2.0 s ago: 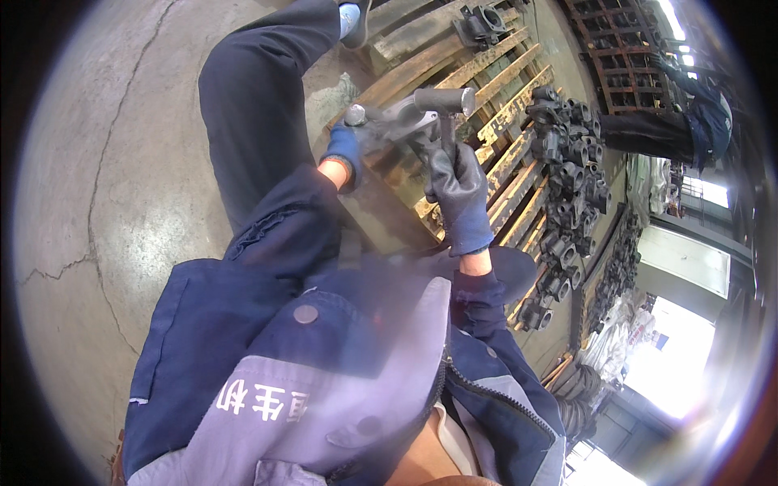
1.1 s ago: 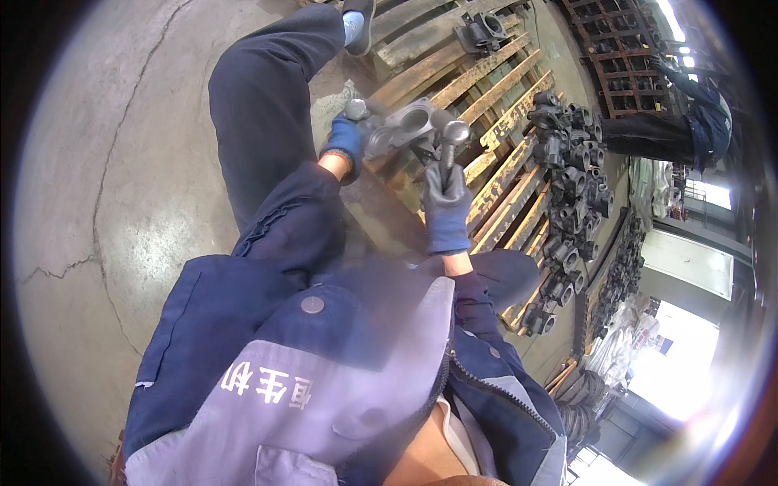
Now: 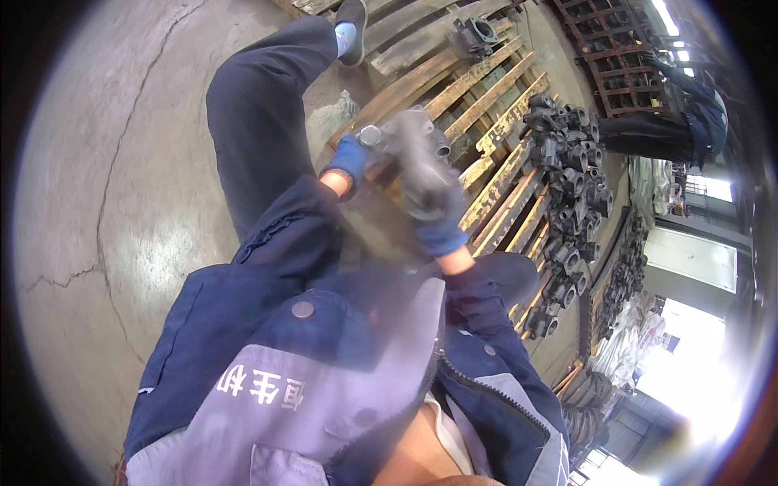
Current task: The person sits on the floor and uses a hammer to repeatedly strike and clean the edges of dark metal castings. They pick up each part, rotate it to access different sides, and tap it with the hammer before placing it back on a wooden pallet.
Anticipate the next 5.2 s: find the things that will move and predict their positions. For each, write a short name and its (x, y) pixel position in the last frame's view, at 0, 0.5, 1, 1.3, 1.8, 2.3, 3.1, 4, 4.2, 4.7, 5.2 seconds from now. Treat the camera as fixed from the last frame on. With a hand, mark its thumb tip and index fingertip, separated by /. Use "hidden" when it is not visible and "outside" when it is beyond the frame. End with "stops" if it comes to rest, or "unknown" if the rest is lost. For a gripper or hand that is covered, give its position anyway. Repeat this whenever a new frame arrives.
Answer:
steel hammer: (417, 148) (442, 136) (471, 134) (417, 157) (365, 202) (354, 219) stops
steel chisel: (370, 136) (355, 125) (364, 135) (345, 119) (338, 176) hidden hidden hidden hidden (370, 239) (370, 239)
dark flanged metal casting: (407, 136) (407, 136) (407, 136) (407, 136) (407, 136) (407, 136) (408, 142) (408, 173) (414, 174) (405, 164) (406, 172)
left hand: (374, 146)/(376, 137) (367, 138)/(367, 131) (370, 148)/(374, 139) (364, 128)/(365, 119) (350, 166)/(343, 168) (382, 171)/(384, 168) (400, 139)/(394, 131) (412, 151)/(402, 151) (408, 151)/(402, 150) (400, 140)/(395, 142) (396, 142)/(392, 136)
right hand: (411, 178)/(420, 155) (426, 172)/(430, 181) (418, 172)/(428, 152) (398, 191)/(400, 195) (368, 215)/(373, 222) (366, 196)/(378, 182) (350, 231)/(351, 233) (425, 164)/(437, 167) (435, 180)/(448, 175) (508, 277)/(511, 280) (473, 263)/(478, 270)

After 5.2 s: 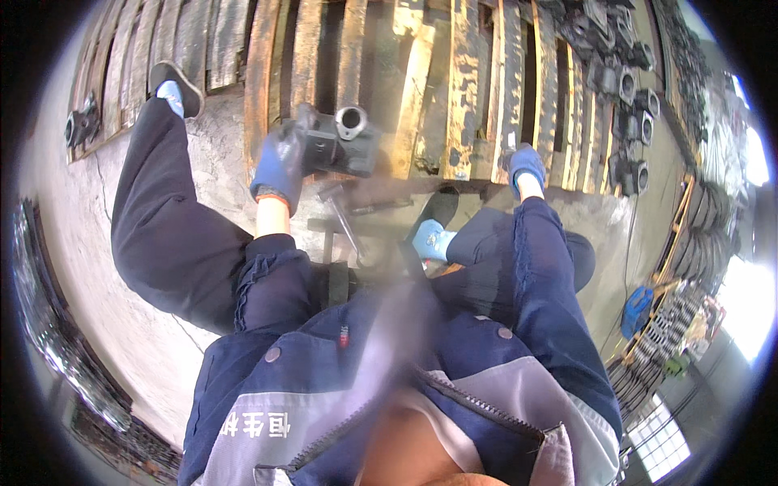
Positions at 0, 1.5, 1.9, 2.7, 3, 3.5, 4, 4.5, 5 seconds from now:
left hand: (295, 131)/(294, 122) (322, 115)/(318, 124) (316, 116)/(315, 126) (311, 113)/(318, 125) (310, 114)/(316, 123) (305, 111)/(315, 123) (302, 113)/(310, 118) stops
right hand: (509, 150)/(520, 151) (377, 134)/(365, 124) (388, 132)/(367, 118) (362, 127)/(362, 130) (370, 131)/(361, 129) (375, 134)/(361, 129) (478, 149)/(480, 150) (465, 190)/(470, 185) (462, 189)/(467, 182)

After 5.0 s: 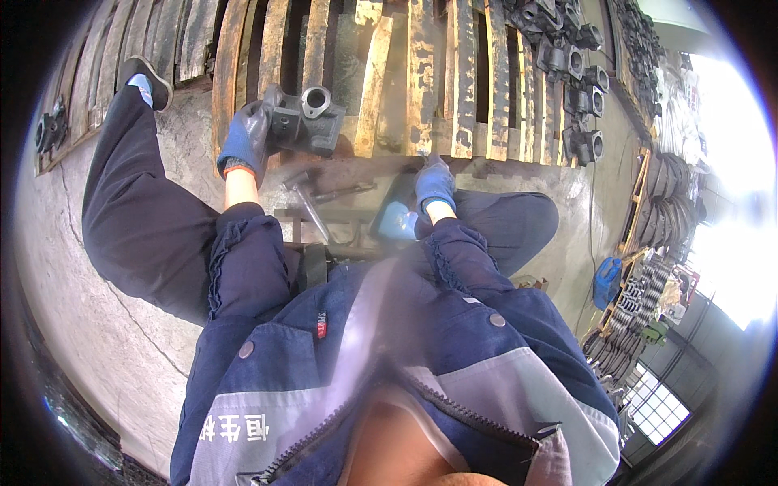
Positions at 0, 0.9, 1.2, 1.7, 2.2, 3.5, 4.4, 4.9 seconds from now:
small gray scraping piece: (427, 159) hidden hidden hidden hidden (341, 60) (332, 70) hidden
left hand: (268, 95)/(276, 100) (289, 92)/(284, 111) (291, 94)/(287, 107) (290, 94)/(282, 107) (290, 93)/(285, 107) (290, 96)/(285, 105) (289, 101)/(285, 105) (279, 93)/(282, 110)
right hand: (424, 167)/(427, 161) (346, 116)/(328, 96) (346, 113)/(324, 96) (356, 110)/(328, 100) (351, 106)/(321, 94) (358, 68)/(340, 69) (351, 75)/(336, 67) (342, 109)/(327, 99)

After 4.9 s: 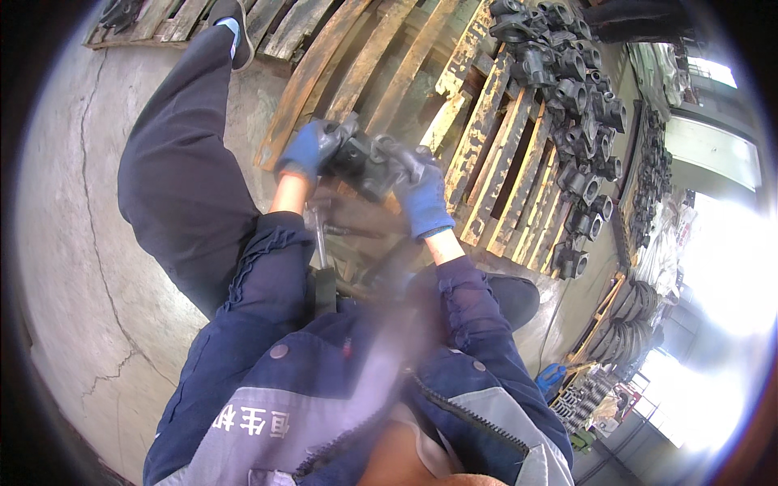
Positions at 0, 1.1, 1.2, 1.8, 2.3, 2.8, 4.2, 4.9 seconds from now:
dark flanged metal casting: (363, 160) (361, 159) (361, 159) (361, 159) (360, 157) (359, 156) (415, 123) (365, 132)
small gray scraping piece: hidden hidden hidden hidden hidden hidden (466, 95) (443, 162)
left hand: (354, 122)/(342, 136) (347, 119)/(342, 136) (347, 119)/(341, 135) (346, 120)/(340, 134) (339, 120)/(338, 132) (338, 119)/(339, 134) (387, 143)/(381, 128) (324, 98)/(317, 91)
right hand: (399, 164)/(391, 150) (401, 166)/(388, 149) (399, 161)/(390, 146) (406, 156)/(393, 139) (397, 152)/(391, 140) (395, 150)/(389, 131) (432, 134)/(442, 120) (437, 181)/(425, 177)

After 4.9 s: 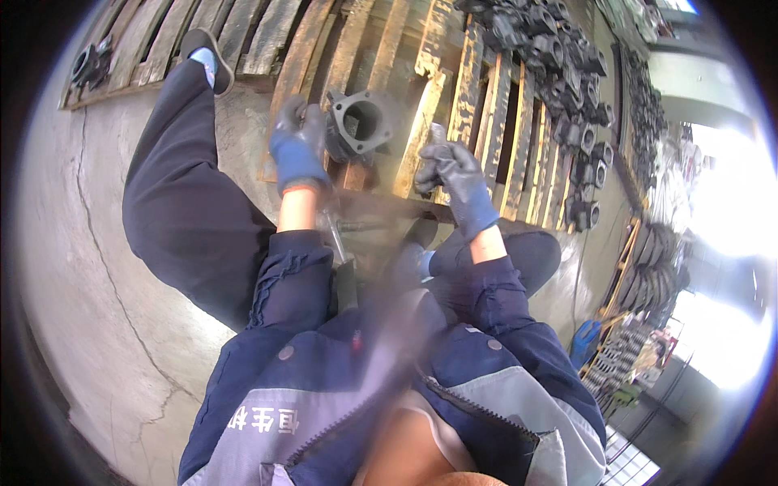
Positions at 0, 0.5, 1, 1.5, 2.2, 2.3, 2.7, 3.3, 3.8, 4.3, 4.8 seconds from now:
steel hammer: (334, 231) (334, 231) (334, 231) (334, 231) (334, 231) (334, 231) (334, 231) (325, 224) (322, 223) (318, 221) (327, 223)
dark flanged metal casting: (357, 125) (350, 120) (360, 152) (357, 156) (338, 148) (338, 148) (337, 146) (350, 154) (369, 172) (342, 155) (352, 157)
small gray scraping piece: (436, 132) (468, 170) (459, 166) (435, 169) (494, 196) stops
left hand: (311, 101)/(302, 96) (374, 141)/(355, 131) (319, 119)/(334, 128) (317, 139)/(327, 138) (302, 138)/(310, 140) (302, 139)/(309, 141) (307, 136)/(304, 138) (354, 156)/(370, 155) (355, 160)/(345, 148) (304, 145)/(310, 147) (340, 125)/(331, 140)
right hand: (436, 156)/(424, 155) (456, 177)/(443, 177) (445, 170)/(432, 170) (427, 181)/(416, 179) (490, 193)/(499, 195) (493, 196)/(496, 197) (495, 191)/(499, 188) (330, 250)/(333, 249) (320, 250)/(324, 248) (333, 246)/(334, 245) (334, 255)/(331, 248)

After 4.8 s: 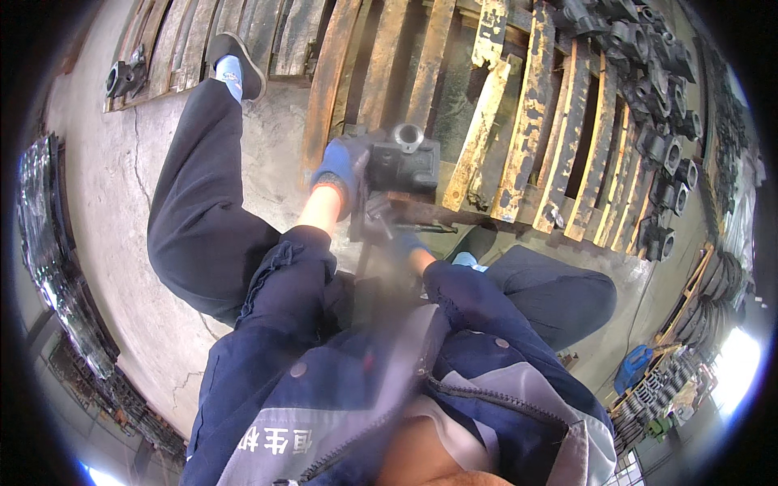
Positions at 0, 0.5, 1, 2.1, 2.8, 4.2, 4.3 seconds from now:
steel hammer: (382, 219) (451, 217) (426, 172) (427, 178) (442, 162) (435, 177) (437, 176)
left hand: (381, 130)/(376, 142) (388, 133)/(383, 142) (395, 127)/(387, 138) (394, 125)/(382, 131) (392, 126)/(388, 134) (394, 129)/(374, 130) (397, 139)/(373, 127)
right hand: (387, 251)/(386, 242) (459, 265)/(457, 258) (441, 204)/(438, 194) (446, 209)/(448, 202) (443, 200)/(440, 201) (451, 201)/(450, 199) (447, 197)/(449, 190)

